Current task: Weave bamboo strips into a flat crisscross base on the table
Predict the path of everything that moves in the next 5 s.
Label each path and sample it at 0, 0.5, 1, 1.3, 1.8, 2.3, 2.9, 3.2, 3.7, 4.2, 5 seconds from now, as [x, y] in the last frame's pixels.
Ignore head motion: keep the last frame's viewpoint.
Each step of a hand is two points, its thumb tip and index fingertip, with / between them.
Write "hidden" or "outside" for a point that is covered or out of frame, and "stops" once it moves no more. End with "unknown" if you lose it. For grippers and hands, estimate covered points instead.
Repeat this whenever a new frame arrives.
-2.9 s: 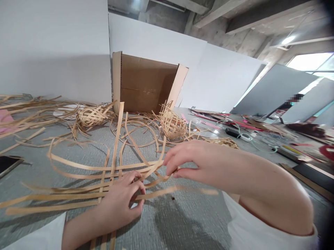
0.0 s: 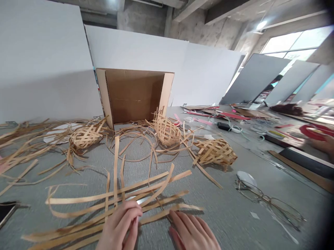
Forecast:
woven bamboo strip lattice: [117, 210] [114, 203] [113, 200] [114, 206] stops
thin bamboo strip: hidden hidden hidden [145, 219] [148, 217] [145, 218] [144, 218] [138, 218] [135, 220] stops
left hand: [133, 217]/[143, 215] [119, 230]/[127, 207] [123, 234]/[127, 205] [123, 234]/[129, 205] [122, 236]/[135, 211] [122, 235]/[134, 212] [123, 235]/[135, 212] [123, 235]/[135, 212] [122, 237]/[134, 213] [123, 236]/[134, 213] [124, 237]/[130, 209]

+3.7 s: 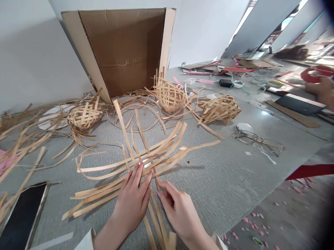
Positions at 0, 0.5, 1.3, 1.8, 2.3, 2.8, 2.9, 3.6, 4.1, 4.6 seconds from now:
woven bamboo strip lattice: [137, 171] [137, 171] [137, 171] [137, 171] [137, 171] [137, 171] [137, 171] [137, 171] [137, 171] [140, 164]
left hand: [148, 187]/[153, 171] [148, 187]/[153, 171] [149, 187]/[149, 169] [149, 187]/[149, 169] [149, 188]/[150, 169] [149, 188]/[149, 168] [149, 187]/[149, 168] [146, 186]/[148, 168] [150, 167]/[152, 145] [153, 174]/[150, 145]
right hand: [162, 190]/[155, 185] [162, 186]/[156, 182] [163, 189]/[155, 182] [164, 193]/[154, 186] [160, 189]/[153, 186] [161, 194]/[152, 186] [159, 192]/[152, 187] [162, 182]/[162, 191] [149, 159]/[142, 148] [154, 154]/[150, 144]

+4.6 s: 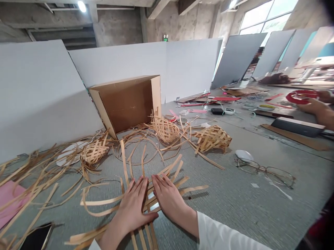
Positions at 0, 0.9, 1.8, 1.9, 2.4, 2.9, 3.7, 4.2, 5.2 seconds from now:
woven bamboo strip lattice: [138, 199] [139, 207] [144, 204] [144, 204] [144, 204] [144, 204] [141, 219] [137, 214] [139, 211]
left hand: [155, 214]/[149, 178] [151, 214]/[145, 182] [147, 217]/[145, 182] [147, 217]/[145, 182] [150, 222]/[145, 184] [152, 218]/[149, 196] [133, 229]/[138, 222] [134, 230]/[139, 222] [136, 224]/[139, 213]
right hand: [155, 188]/[150, 177] [155, 190]/[151, 178] [155, 190]/[150, 179] [155, 190]/[149, 179] [155, 193]/[149, 181] [154, 197]/[149, 185] [162, 223]/[156, 227] [157, 218]/[148, 215] [159, 218]/[150, 219]

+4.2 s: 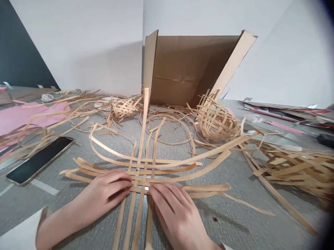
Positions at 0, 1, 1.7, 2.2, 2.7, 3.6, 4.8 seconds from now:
left hand: [128, 189]/[135, 187] [131, 186]/[139, 179] [134, 192]/[130, 188] [134, 193]/[133, 186] [137, 195]/[131, 191] [133, 192]/[132, 181] [133, 192]/[130, 183]

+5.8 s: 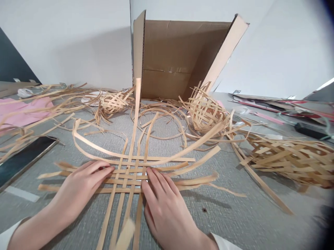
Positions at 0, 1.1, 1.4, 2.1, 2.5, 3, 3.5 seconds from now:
left hand: [109, 176]/[115, 170] [109, 168]/[110, 166] [111, 174]/[115, 170] [109, 176]/[116, 173] [104, 175]/[117, 170] [113, 177]/[117, 172] [110, 184]/[118, 172]

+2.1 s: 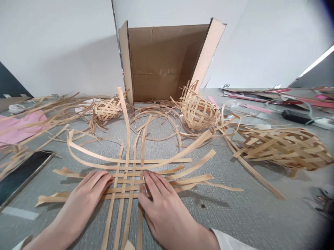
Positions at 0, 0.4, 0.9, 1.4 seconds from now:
left hand: [108, 184]/[115, 180] [103, 184]/[115, 177] [112, 185]/[116, 179] [110, 192]/[117, 179]

